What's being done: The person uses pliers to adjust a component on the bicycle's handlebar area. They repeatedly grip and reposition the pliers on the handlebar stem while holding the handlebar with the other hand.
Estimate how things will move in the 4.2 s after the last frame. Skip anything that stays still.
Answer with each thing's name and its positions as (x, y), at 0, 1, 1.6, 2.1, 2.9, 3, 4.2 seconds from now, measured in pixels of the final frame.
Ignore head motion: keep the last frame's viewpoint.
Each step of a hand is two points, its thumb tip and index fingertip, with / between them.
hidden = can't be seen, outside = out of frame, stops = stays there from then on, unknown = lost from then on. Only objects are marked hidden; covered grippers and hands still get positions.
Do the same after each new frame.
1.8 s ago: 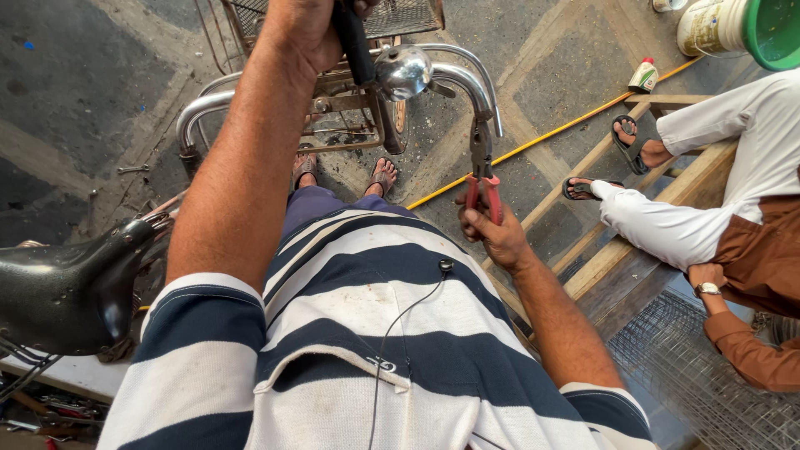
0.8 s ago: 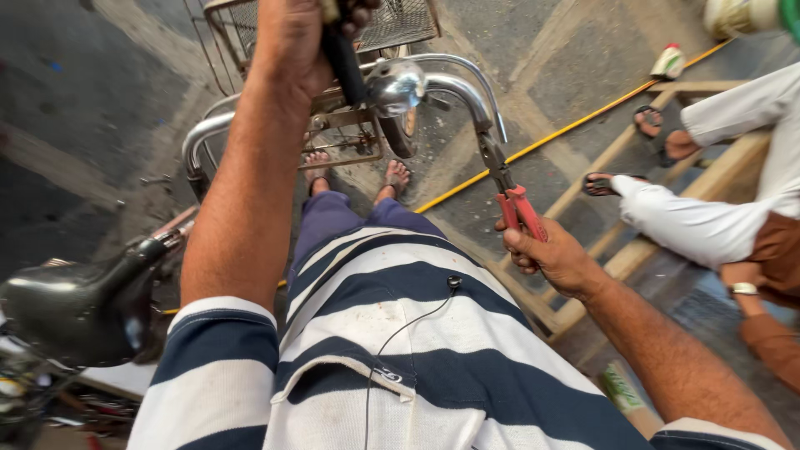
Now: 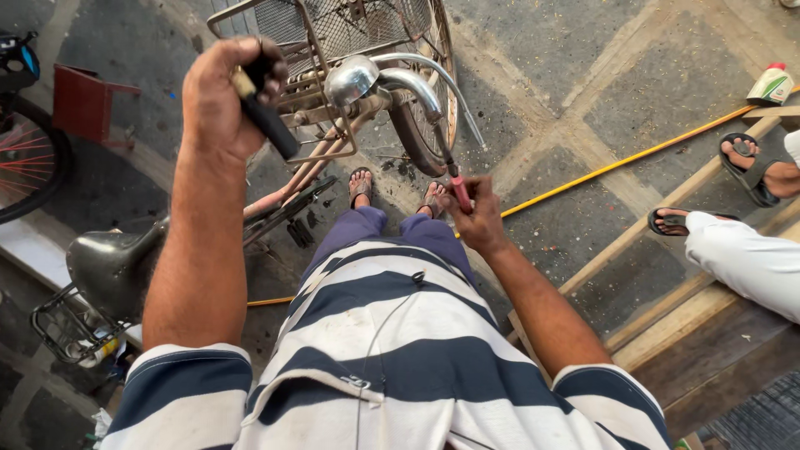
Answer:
red-handled pliers: (455, 179) (470, 177) (531, 185) (511, 191) (482, 210) (478, 205) (461, 184)
black handlebar grip with wooden plug: (266, 119) (292, 196) (309, 197) (300, 191) (309, 202) stops
left hand: (246, 44)/(265, 50) (280, 141)/(296, 144) (291, 148)/(314, 140) (287, 141)/(306, 141) (300, 149)/(315, 154) (303, 148)/(319, 153) (309, 152)/(325, 152)
right hand: (441, 196)/(459, 178) (462, 207)/(467, 188) (523, 238)/(524, 225) (506, 230)/(502, 204) (480, 244)/(500, 222) (475, 241)/(492, 227) (455, 215)/(455, 204)

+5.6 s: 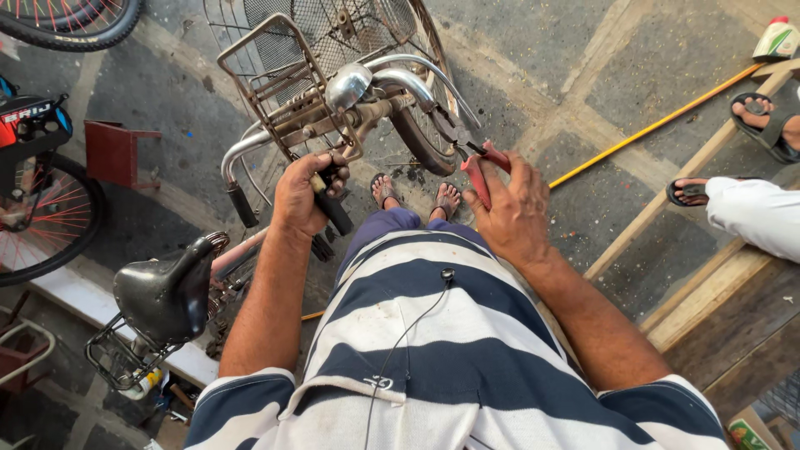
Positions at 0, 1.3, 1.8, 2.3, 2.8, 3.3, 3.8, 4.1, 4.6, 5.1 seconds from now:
red-handled pliers: (472, 159) (463, 165) (468, 170) (464, 162) (463, 182) (415, 171) (401, 167) (320, 182) (334, 180) (294, 236)
black handlebar grip with wooden plug: (331, 207) (337, 206) (336, 207) (334, 210) (366, 187) (393, 197) (398, 191) (333, 208) (346, 206) (288, 263)
pink bicycle with wire basket: (335, 127) (335, 127) (335, 127) (345, 121) (353, 137) stops
left hand: (323, 158)/(337, 160) (329, 157)/(344, 156) (326, 158)/(338, 153) (325, 161)/(338, 162) (344, 136)/(361, 132) (330, 149)/(344, 147) (274, 270)/(287, 273) (211, 396)/(218, 391) (200, 447)/(207, 444) (202, 300)/(187, 285)
right hand: (461, 196)/(476, 154) (454, 211)/(474, 175) (465, 209)/(465, 184) (456, 201)/(457, 192) (463, 219)/(462, 204) (414, 215)/(417, 196) (417, 205)/(418, 194) (348, 217)/(349, 204) (357, 214)/(358, 200) (310, 277)/(307, 261)

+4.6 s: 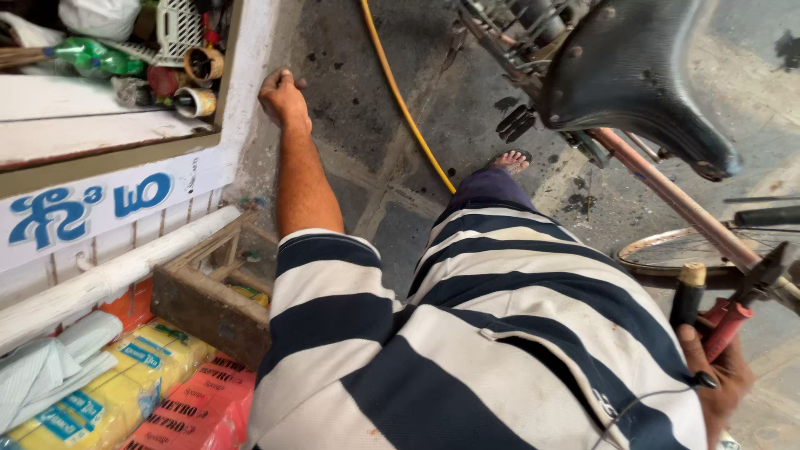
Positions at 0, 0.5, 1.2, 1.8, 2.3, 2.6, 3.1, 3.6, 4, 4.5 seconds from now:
red-handled pliers: (738, 306) (700, 295) outside outside outside outside outside outside outside outside
black handlebar grip with wooden plug: (686, 300) (654, 276) (672, 386) (771, 432) outside (789, 433) outside outside outside outside
pink bicycle with wire basket: (662, 188) (662, 188) (662, 188) (698, 198) (706, 204) (711, 220) (733, 245) (770, 289) (788, 321) outside
left hand: (282, 51)/(280, 49) (640, 188)/(672, 168) outside outside outside outside outside outside outside outside
right hand: (686, 327)/(697, 320) (644, 315)/(657, 300) (642, 389)/(658, 387) (767, 440)/(770, 424) outside (786, 436)/(785, 428) outside outside outside outside

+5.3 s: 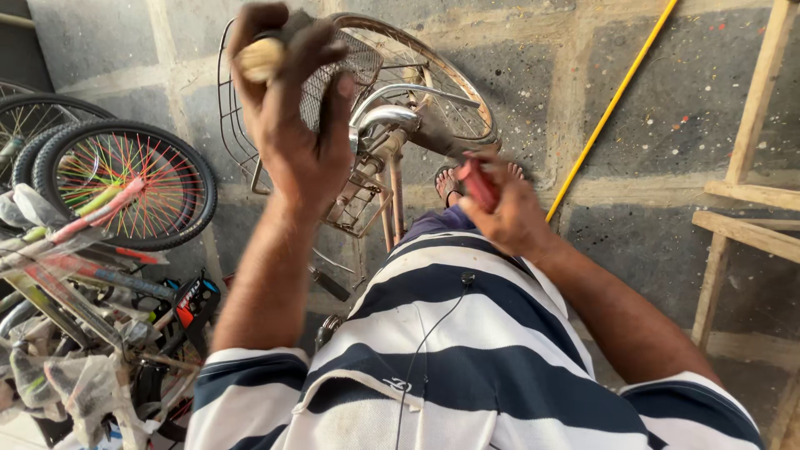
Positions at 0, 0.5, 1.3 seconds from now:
black handlebar grip with wooden plug: (272, 53) (368, 95) (365, 98)
left hand: (359, 87)/(346, 42) (402, 137)/(386, 100) (400, 135)/(385, 105)

